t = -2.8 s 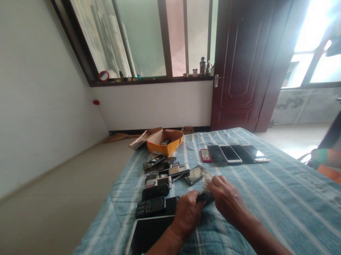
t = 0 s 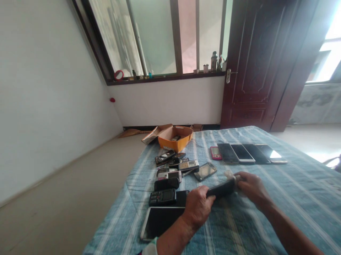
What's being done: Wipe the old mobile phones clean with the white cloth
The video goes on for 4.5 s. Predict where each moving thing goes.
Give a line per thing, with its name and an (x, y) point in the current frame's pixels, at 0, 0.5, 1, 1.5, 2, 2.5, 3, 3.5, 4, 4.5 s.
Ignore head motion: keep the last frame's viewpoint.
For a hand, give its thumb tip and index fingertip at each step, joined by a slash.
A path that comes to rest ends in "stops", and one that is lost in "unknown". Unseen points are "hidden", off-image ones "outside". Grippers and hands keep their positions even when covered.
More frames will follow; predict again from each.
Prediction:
white cloth: (232, 177) (211, 181) (230, 172) (224, 175) (233, 179) (223, 174) (230, 174) (233, 179) (234, 168) (224, 169)
left hand: (212, 198)/(212, 199) (213, 195)/(212, 198) (213, 196)/(212, 195) (213, 196)/(213, 197) (213, 196)/(212, 192) (212, 195)/(214, 183) (211, 195)/(214, 183) (211, 195)/(214, 182) (214, 191)/(217, 182) (215, 193)/(218, 189)
right hand: (238, 183)/(230, 180) (216, 190)/(213, 195) (235, 177)/(230, 181) (228, 180)/(226, 186) (238, 185)/(233, 185) (230, 179)/(221, 175) (237, 178)/(228, 175) (239, 185)/(230, 183) (241, 175)/(232, 173) (231, 175)/(222, 177)

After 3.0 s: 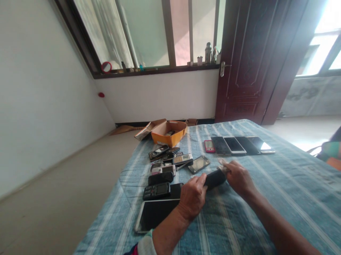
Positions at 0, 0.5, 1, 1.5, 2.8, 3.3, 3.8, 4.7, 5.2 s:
black smartphone: (214, 179) (214, 178) (216, 176) (213, 181) (209, 180) (210, 176) (208, 177) (204, 180) (203, 185)
white cloth: (222, 166) (224, 170) (225, 160) (216, 162) (210, 166) (217, 168) (217, 172) (210, 167) (207, 170)
left hand: (204, 187)/(206, 176) (204, 187)/(206, 174) (206, 183)/(209, 175) (208, 184)/(210, 181) (208, 179)/(207, 185) (207, 181)/(205, 187) (207, 180)/(205, 187) (201, 184)/(202, 183) (201, 187)/(201, 192)
right hand: (228, 170)/(221, 167) (230, 176)/(222, 174) (231, 167)/(224, 165) (222, 167)/(213, 169) (214, 172)/(209, 176) (221, 171)/(214, 173) (219, 176)/(215, 179) (213, 175)/(211, 181) (208, 179)/(207, 182)

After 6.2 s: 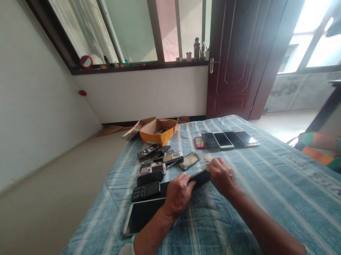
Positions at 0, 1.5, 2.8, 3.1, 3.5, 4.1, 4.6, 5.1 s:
white cloth: (208, 163) (197, 168) (215, 166) (212, 163) (214, 164) (196, 166) (213, 161) (213, 168)
right hand: (213, 165)/(211, 173) (202, 171)/(199, 174) (219, 167)/(218, 173) (218, 165)/(211, 165) (219, 167)/(217, 171) (199, 173)/(199, 180) (214, 162)/(215, 169) (218, 173)/(211, 173)

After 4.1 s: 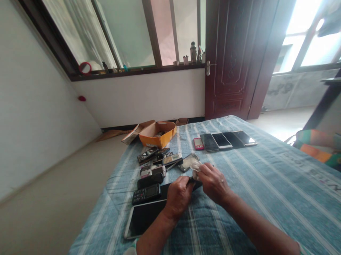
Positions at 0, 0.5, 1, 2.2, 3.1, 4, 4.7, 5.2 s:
black smartphone: (197, 183) (201, 177) (201, 177) (198, 179) (197, 181) (200, 177) (200, 175) (200, 173)
white cloth: (196, 167) (213, 162) (212, 169) (202, 162) (199, 166) (208, 159) (212, 166) (208, 153)
right hand: (198, 174)/(198, 181) (214, 163)/(214, 170) (217, 174)/(210, 174) (207, 168)/(202, 173) (201, 172)/(201, 180) (211, 164)/(206, 167) (215, 171)/(207, 166) (212, 163)/(205, 158)

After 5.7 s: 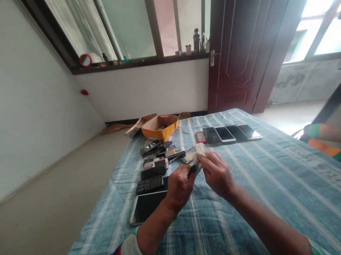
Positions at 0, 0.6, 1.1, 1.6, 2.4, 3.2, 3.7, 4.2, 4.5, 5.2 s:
white cloth: (199, 152) (202, 152) (211, 146) (202, 154) (205, 153) stops
right hand: (205, 163)/(195, 160) (208, 159)/(200, 160) (214, 153)/(209, 159) (204, 160)/(202, 170) (210, 159)/(205, 167) (208, 158)/(201, 163) (209, 158)/(203, 164) stops

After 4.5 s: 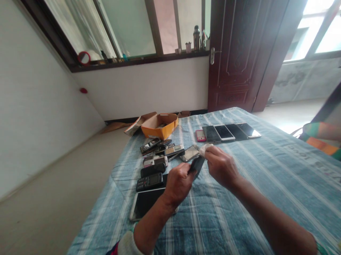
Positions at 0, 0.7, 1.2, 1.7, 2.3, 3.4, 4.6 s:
white cloth: (205, 150) (204, 150) (208, 160) (208, 155) (203, 149) (207, 165) (208, 173)
left hand: (194, 170)/(194, 174) (195, 170)/(195, 174) (197, 169)/(198, 171) (197, 165)/(198, 162) (194, 162)/(198, 153) (194, 164)/(197, 155) (190, 163)/(192, 153)
right hand: (210, 156)/(203, 162) (209, 155)/(203, 160) (210, 160)/(208, 164) (211, 158)/(210, 163) (203, 157)/(198, 154) (210, 164)/(208, 168) (207, 171)/(206, 170)

